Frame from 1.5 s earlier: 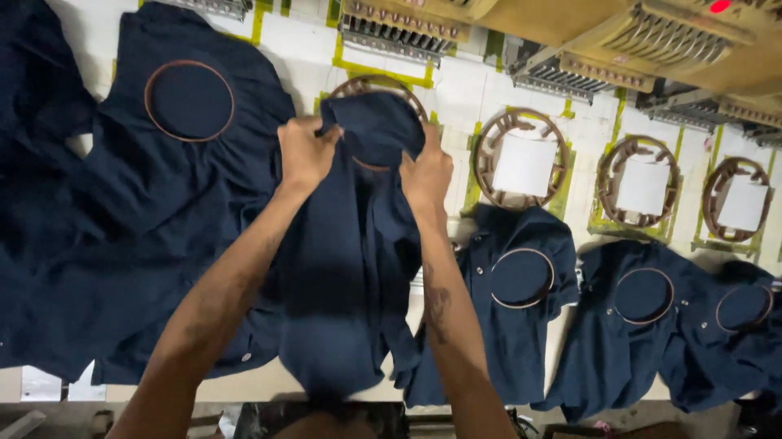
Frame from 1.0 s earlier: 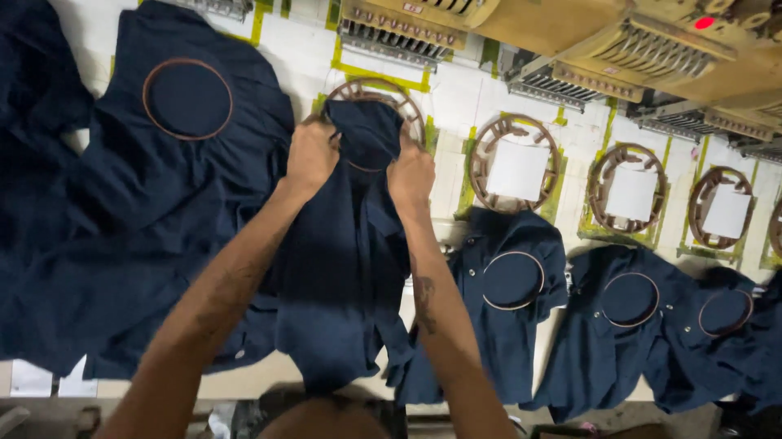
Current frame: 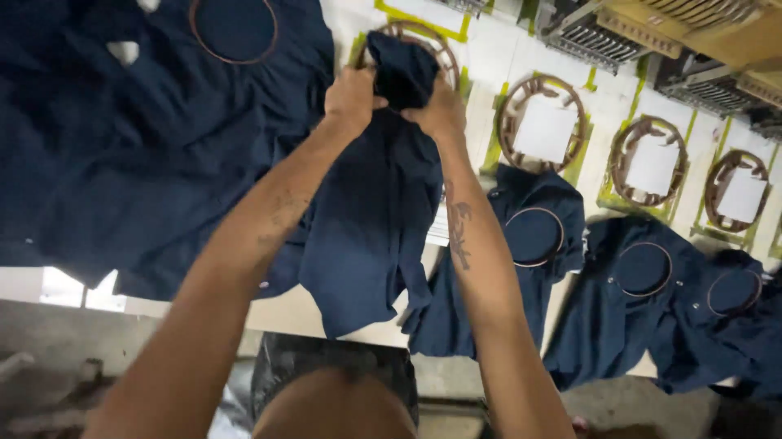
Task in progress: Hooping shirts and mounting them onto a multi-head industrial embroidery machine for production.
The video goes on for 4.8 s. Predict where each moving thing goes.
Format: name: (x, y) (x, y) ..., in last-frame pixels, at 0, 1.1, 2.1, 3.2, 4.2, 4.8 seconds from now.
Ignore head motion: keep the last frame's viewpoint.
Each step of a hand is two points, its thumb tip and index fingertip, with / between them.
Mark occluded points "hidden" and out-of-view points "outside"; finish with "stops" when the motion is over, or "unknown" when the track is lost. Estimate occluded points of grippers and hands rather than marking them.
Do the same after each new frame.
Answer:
navy shirt with embroidery hoop: (373, 185) (374, 179) (372, 185) (388, 199) (411, 194) (383, 229)
left hand: (384, 107)/(367, 87) (389, 80)/(357, 63) (376, 99)/(352, 65) (366, 271)/(351, 282) (313, 226)/(320, 221) (258, 315)/(262, 310)
right hand: (400, 115)/(434, 73) (421, 103)/(444, 67) (402, 119)/(437, 64) (433, 275)/(434, 277) (540, 200)/(534, 199) (474, 318)/(473, 287)

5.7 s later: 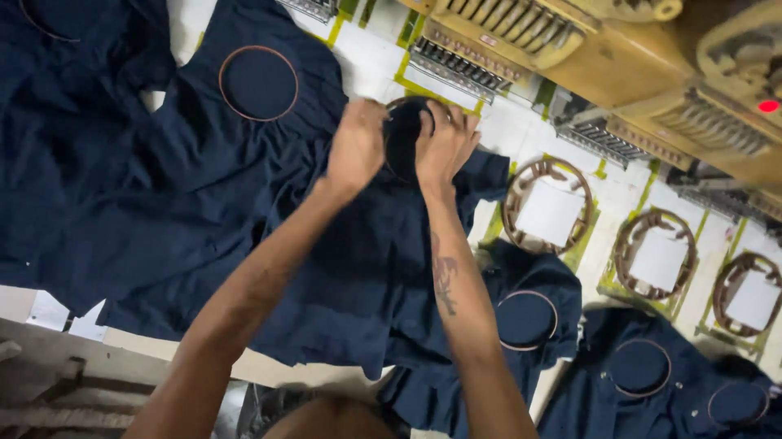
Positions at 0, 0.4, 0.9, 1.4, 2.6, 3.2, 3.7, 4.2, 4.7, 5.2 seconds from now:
navy shirt with embroidery hoop: (367, 244) (367, 235) (368, 230) (387, 228) (391, 231) (392, 221) (390, 221) (389, 223) (384, 228) (389, 234)
left hand: (379, 127)/(384, 113) (391, 155)/(393, 118) (400, 138)/(390, 90) (416, 96)/(404, 89) (415, 119)/(424, 98) (430, 129)/(435, 87) (439, 119)/(434, 83) (444, 118)/(431, 82) (446, 228)/(460, 198) (414, 188)/(384, 130)
right hand: (419, 117)/(431, 98) (400, 76)/(399, 77) (396, 74)/(398, 71) (432, 138)/(451, 122) (453, 133)/(456, 126) (451, 135)/(455, 135) (466, 116)/(476, 115) (474, 107)/(478, 123) (476, 106)/(494, 121) (443, 155)/(470, 130)

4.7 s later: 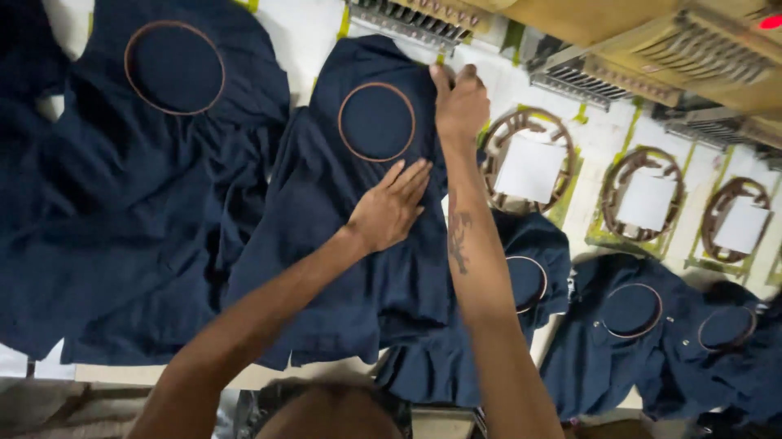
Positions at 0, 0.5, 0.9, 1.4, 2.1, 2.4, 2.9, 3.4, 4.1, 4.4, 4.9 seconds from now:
left hand: (421, 204)/(432, 170) (379, 168)/(333, 106) (384, 158)/(343, 93) (388, 158)/(346, 90) (386, 157)/(342, 91) (387, 158)/(344, 92) (388, 157)/(345, 93) (383, 179)/(326, 109) (397, 290)/(403, 291) (408, 286)/(405, 280) (377, 162)/(319, 92)
right hand: (438, 60)/(460, 74) (406, 125)/(433, 90) (409, 119)/(426, 86) (417, 122)/(433, 91) (464, 159)/(474, 155) (401, 126)/(421, 88) (411, 90)/(436, 67) (403, 150)/(447, 111) (416, 151)/(443, 112) (406, 159)/(443, 114) (394, 139)/(438, 98)

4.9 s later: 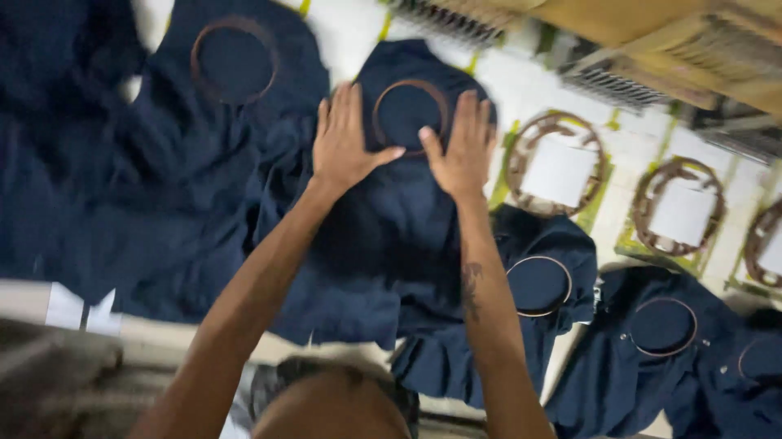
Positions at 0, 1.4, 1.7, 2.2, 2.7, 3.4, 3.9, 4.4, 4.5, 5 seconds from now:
navy shirt with embroidery hoop: (379, 207) (374, 205) (373, 205) (379, 207) (380, 210) (378, 208) (383, 210) (360, 214) stops
navy shirt with embroidery hoop: (513, 317) (513, 317) (513, 317) (513, 317) (513, 317) (513, 317) (513, 317) (532, 363) (559, 412) outside
left hand: (404, 154)/(354, 86) (421, 201)/(384, 143) (414, 248)/(413, 197) (414, 144)/(392, 86) (421, 94)/(429, 53) (430, 104)/(438, 58) (486, 168)/(504, 138) (509, 294)/(547, 279) (543, 355)/(598, 346) (605, 437)/(580, 401)
right hand: (421, 133)/(465, 95) (440, 113)/(463, 83) (431, 141)/(460, 110) (414, 114)/(439, 80) (422, 100)/(438, 66) (445, 117)/(472, 86) (541, 250)/(580, 233) (637, 368)/(643, 354) (688, 434)/(692, 414) outside

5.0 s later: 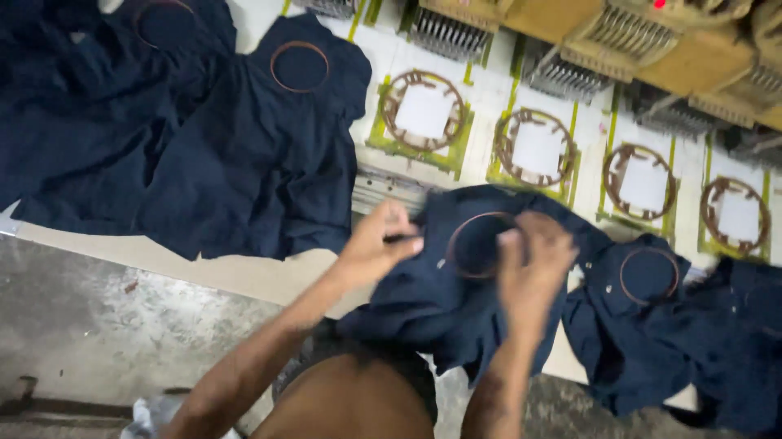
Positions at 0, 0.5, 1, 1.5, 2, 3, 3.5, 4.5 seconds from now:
navy shirt with embroidery hoop: (452, 280) (415, 274) (426, 263) (431, 261) (431, 263) (430, 265) (464, 322) (437, 248)
left hand: (425, 244)/(409, 223) (447, 270)/(442, 252) (449, 261)/(451, 248) (448, 267)/(436, 275) (435, 281)/(431, 281) (402, 244)/(400, 231) (438, 292)/(473, 271) (368, 217)/(395, 205)
right hand: (508, 235)/(515, 224) (458, 270)/(458, 275) (464, 260)/(459, 273) (465, 245)/(466, 248) (459, 260)/(454, 270) (449, 257)/(441, 265) (555, 322)/(518, 246) (550, 300)/(525, 259)

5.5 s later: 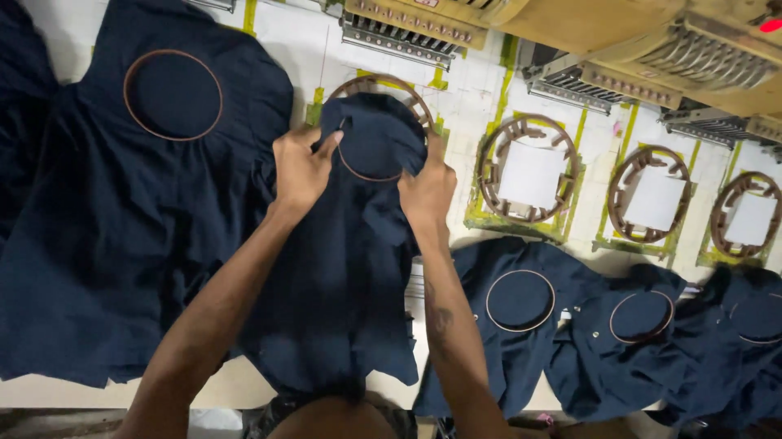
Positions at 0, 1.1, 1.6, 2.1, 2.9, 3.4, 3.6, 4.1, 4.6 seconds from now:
navy shirt with embroidery hoop: (342, 250) (345, 250) (347, 261) (347, 284) (355, 315) (359, 353) (345, 346) (350, 306) (349, 270)
left hand: (338, 133)/(315, 158) (361, 163)/(343, 128) (345, 234)/(332, 200) (331, 361)/(335, 359) (224, 355)/(233, 329) (136, 410)/(167, 378) (187, 427)/(205, 401) (363, 224)/(369, 196) (370, 162)/(371, 140)
right hand: (412, 166)/(428, 131) (383, 170)/(412, 134) (392, 202)/(428, 163) (419, 322)/(430, 284) (477, 320)/(472, 307) (500, 335)/(524, 310) (470, 422)/(446, 409) (366, 261)/(375, 228) (406, 133)/(411, 100)

